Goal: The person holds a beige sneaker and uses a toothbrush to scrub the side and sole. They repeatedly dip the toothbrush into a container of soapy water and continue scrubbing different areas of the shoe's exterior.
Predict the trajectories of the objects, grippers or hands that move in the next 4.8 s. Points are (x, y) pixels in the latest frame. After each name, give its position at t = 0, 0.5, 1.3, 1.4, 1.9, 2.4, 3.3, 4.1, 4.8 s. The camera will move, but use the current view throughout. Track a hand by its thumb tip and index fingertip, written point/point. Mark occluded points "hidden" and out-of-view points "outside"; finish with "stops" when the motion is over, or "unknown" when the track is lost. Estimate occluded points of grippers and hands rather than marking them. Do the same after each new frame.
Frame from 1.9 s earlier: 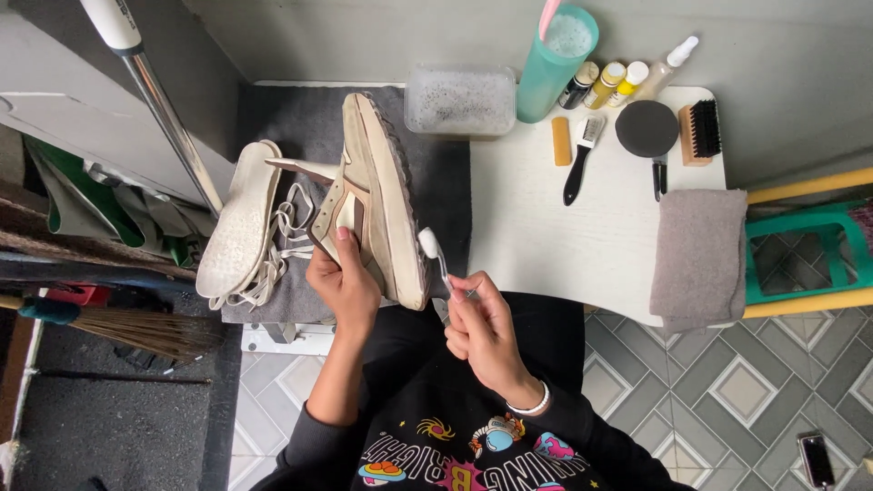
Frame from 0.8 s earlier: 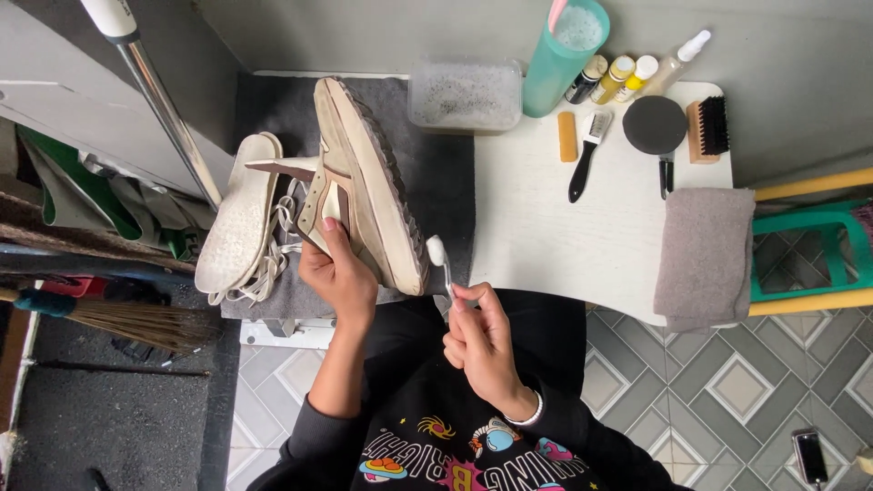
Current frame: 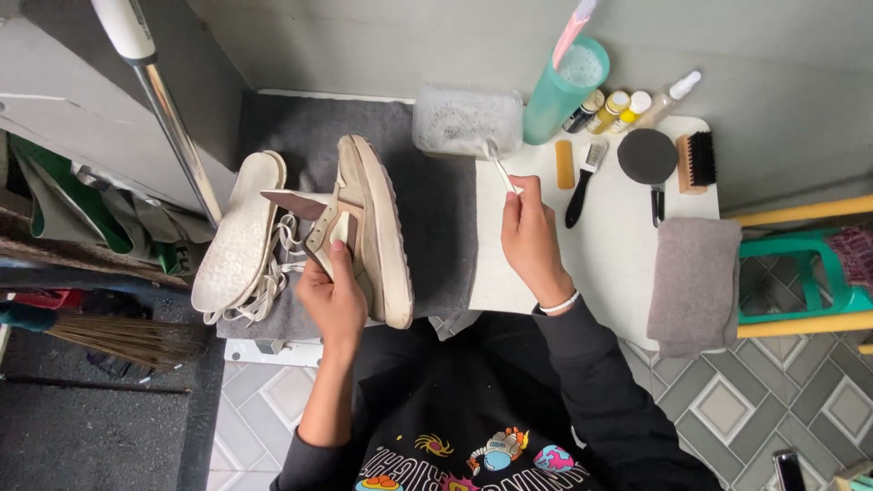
beige sneaker: (368, 232) (374, 226) (375, 226) (376, 225) (375, 228) (393, 228) stops
white toothbrush: (505, 176) (513, 185) (537, 177) (542, 171) (561, 173) (493, 126) (489, 124) (468, 116) (475, 110)
left hand: (328, 233)/(345, 268) (343, 223)/(354, 264) (344, 226)/(355, 259) (344, 234)/(353, 263) (344, 232)/(354, 263) (359, 231)/(358, 267) stops
right hand: (515, 198)/(511, 186) (517, 215)/(515, 209) (546, 200)/(544, 199) (551, 192)/(554, 188) (570, 189)/(572, 184) (498, 132)/(492, 129) (508, 115)/(518, 138) (486, 102)/(494, 118) (487, 114)/(492, 135)

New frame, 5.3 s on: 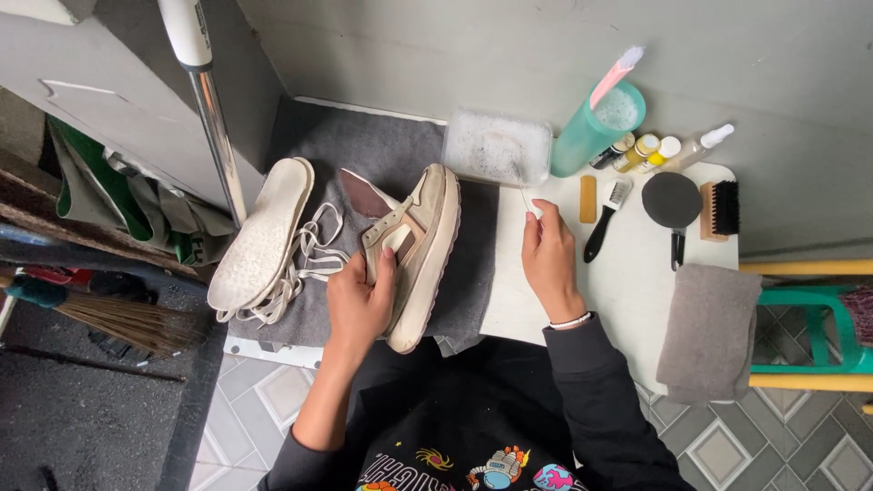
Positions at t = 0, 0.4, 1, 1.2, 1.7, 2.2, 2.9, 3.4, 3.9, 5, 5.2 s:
white toothbrush: (527, 199) (532, 195) (525, 201) (532, 202) (478, 291) (480, 288) (454, 312) (462, 294) (448, 318) (453, 319) (450, 340)
right hand: (532, 218)/(535, 205) (535, 214)/(535, 206) (530, 217)/(532, 214) (540, 217)/(540, 213) (494, 308)/(486, 296) (500, 300)/(493, 304) (475, 318)/(471, 327) (482, 305)/(473, 308) (468, 330)/(461, 338) (474, 331)/(470, 337) (470, 351)/(466, 359)

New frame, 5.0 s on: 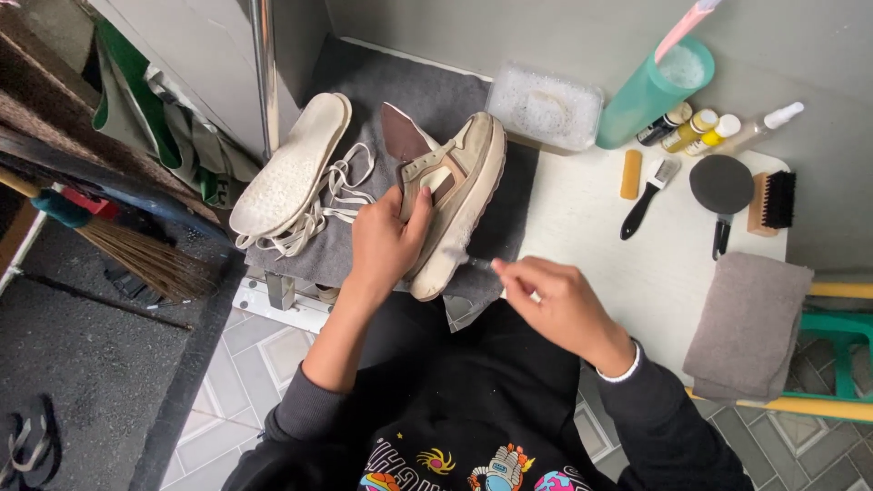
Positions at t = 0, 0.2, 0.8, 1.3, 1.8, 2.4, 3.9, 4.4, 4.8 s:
white toothbrush: (483, 263) (477, 283) (463, 301) (477, 287) (480, 285) (465, 301) (473, 298) stops
right hand: (503, 278)/(498, 283) (497, 297)/(492, 305) (487, 315)/(486, 328) (498, 304)/(498, 318) (502, 299)/(494, 306) (491, 318)/(480, 317) (495, 314)/(484, 309) (494, 314)/(484, 310) (490, 321)/(480, 312)

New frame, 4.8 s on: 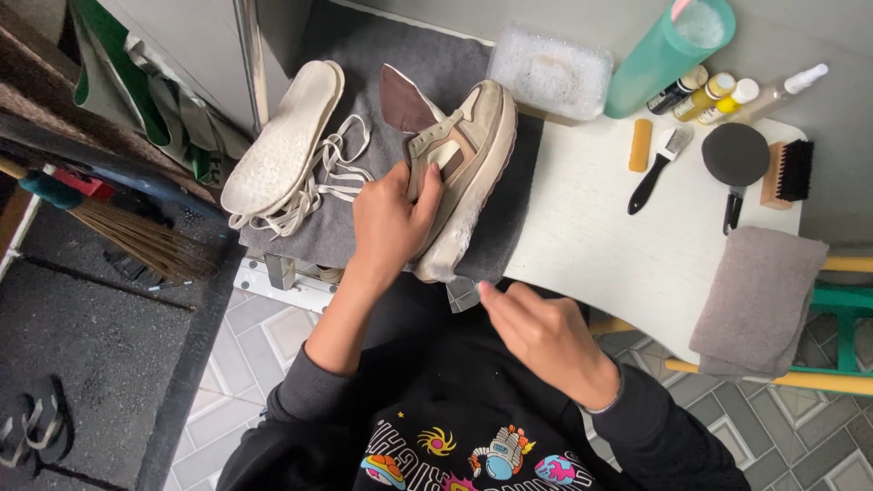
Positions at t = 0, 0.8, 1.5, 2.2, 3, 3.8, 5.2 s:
white toothbrush: (472, 282) (489, 263) (493, 253) (462, 290) (471, 275) (493, 245) (505, 222)
right hand: (491, 301)/(481, 292) (506, 278)/(504, 280) (499, 276)/(498, 281) (482, 298)/(474, 300) (489, 290)/(483, 291) (502, 262)/(499, 263) (515, 234)/(514, 245)

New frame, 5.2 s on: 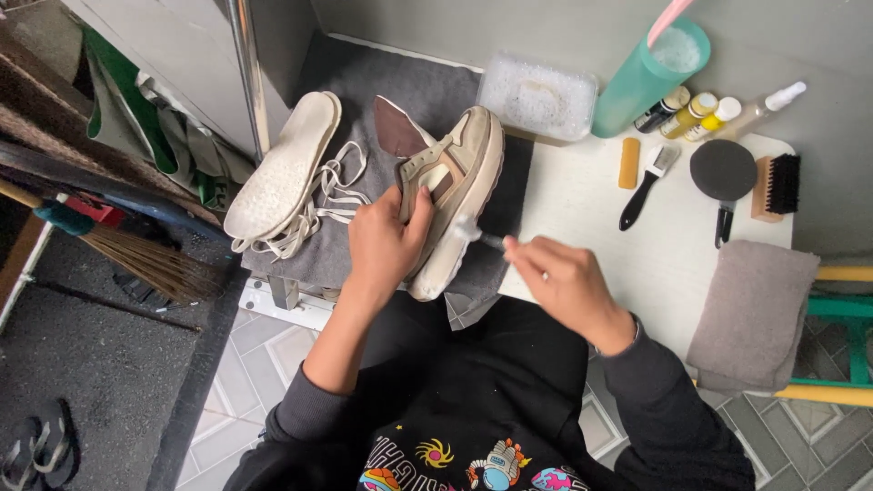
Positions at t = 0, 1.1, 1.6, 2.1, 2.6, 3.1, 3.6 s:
white toothbrush: (496, 241) (497, 233) (526, 198) (498, 225) (519, 206) (486, 264) (483, 259)
right hand: (507, 253)/(506, 264) (507, 243)/(515, 256) (542, 211)/(545, 221) (515, 238)/(516, 245) (528, 216)/(536, 233) (498, 271)/(503, 284) (493, 273)/(507, 287)

